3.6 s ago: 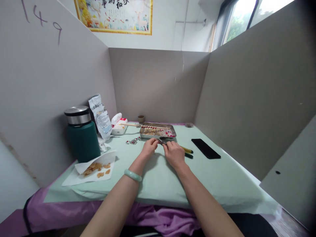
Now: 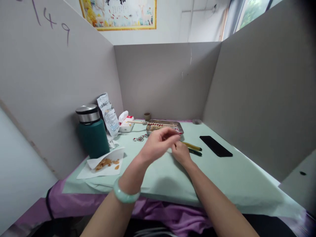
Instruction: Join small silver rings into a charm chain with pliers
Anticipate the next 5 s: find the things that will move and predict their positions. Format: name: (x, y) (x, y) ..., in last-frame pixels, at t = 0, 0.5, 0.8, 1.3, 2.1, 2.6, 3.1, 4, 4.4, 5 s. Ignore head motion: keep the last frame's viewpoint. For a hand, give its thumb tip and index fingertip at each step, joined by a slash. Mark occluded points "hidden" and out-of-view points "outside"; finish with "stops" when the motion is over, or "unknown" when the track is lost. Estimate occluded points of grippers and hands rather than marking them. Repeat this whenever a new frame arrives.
left hand: (175, 139)/(175, 137) (165, 140)/(166, 139) (165, 137)/(164, 138) (166, 138)/(164, 138) (166, 141)/(166, 138) (166, 138)/(166, 139) (166, 138)/(167, 139) (167, 138)/(166, 139) (166, 138)/(165, 140) (165, 141)/(167, 140)

